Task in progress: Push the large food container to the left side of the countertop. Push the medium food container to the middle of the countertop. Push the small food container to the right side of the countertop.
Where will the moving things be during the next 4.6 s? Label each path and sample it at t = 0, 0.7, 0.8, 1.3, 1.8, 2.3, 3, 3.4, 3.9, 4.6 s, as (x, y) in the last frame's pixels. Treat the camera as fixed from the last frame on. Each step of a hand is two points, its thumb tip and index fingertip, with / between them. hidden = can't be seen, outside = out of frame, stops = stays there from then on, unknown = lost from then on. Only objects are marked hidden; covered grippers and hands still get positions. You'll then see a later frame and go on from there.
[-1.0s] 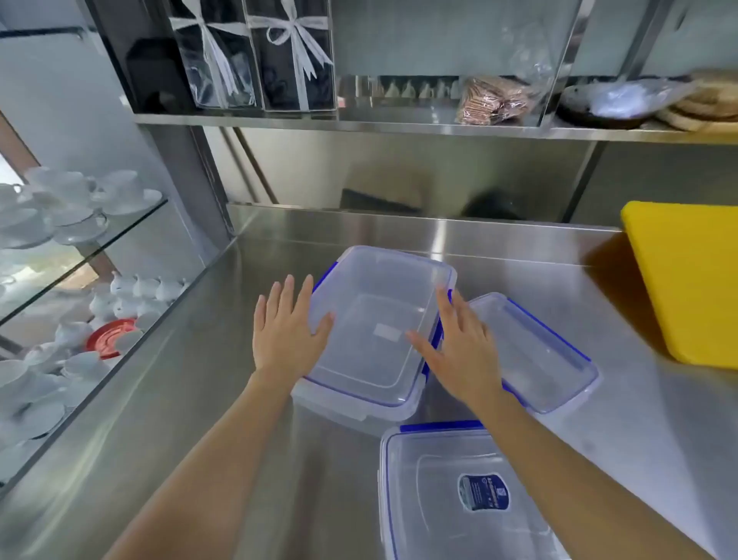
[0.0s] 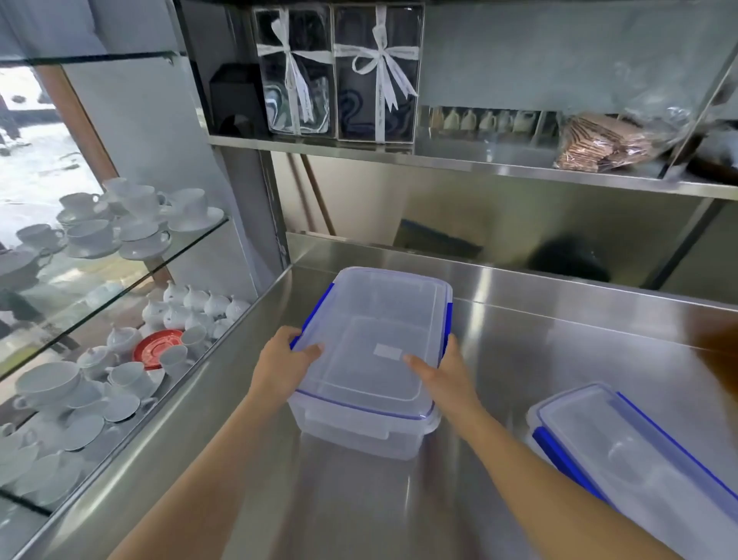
large clear food container with blue clips: (372, 352) (348, 307) (347, 307) (333, 305) stops
small plain clear container with blue clips: (640, 473) (640, 473) (640, 473) (640, 473) (608, 475) (576, 449) (549, 415) (491, 344) (481, 319) (480, 321)
left hand: (321, 342)/(306, 337) (297, 301)/(287, 292) (294, 300)/(285, 296) (438, 306)/(416, 281) (585, 473)/(546, 444) (607, 438)/(523, 389) (547, 485)/(516, 383) (466, 373)/(454, 338) (477, 361)/(446, 317) outside/(514, 553)
right hand: (402, 354)/(425, 332) (361, 301)/(405, 283) (361, 300)/(403, 284) (466, 325)/(491, 306) (654, 450)/(676, 425) (631, 445)/(648, 456) (608, 507)/(606, 405) (521, 394)/(527, 342) (510, 358)/(524, 344) outside

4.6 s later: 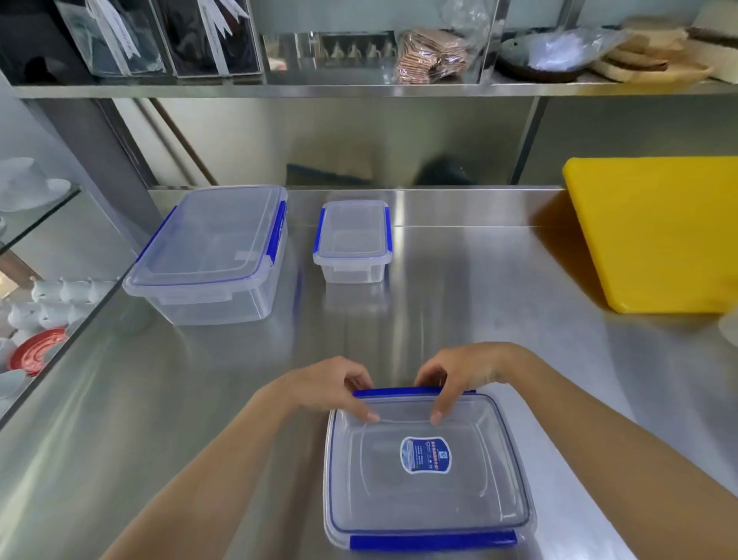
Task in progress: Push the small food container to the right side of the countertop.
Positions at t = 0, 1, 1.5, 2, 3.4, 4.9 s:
small plain clear container with blue clips: (353, 238) (353, 238) (353, 238) (353, 238) (361, 228) (375, 225)
clear food container with blue label: (426, 468) (430, 351) (442, 310) (448, 238) (506, 234) (506, 234)
left hand: (381, 421)/(376, 398) (435, 419)/(394, 335) (429, 361)/(407, 310) (430, 281)/(414, 250) (347, 232)/(322, 223) (182, 250)/(147, 257)
right hand: (430, 420)/(414, 400) (451, 423)/(458, 335) (458, 366)/(469, 304) (465, 272)/(472, 249) (418, 243)/(432, 219) (246, 262)/(274, 238)

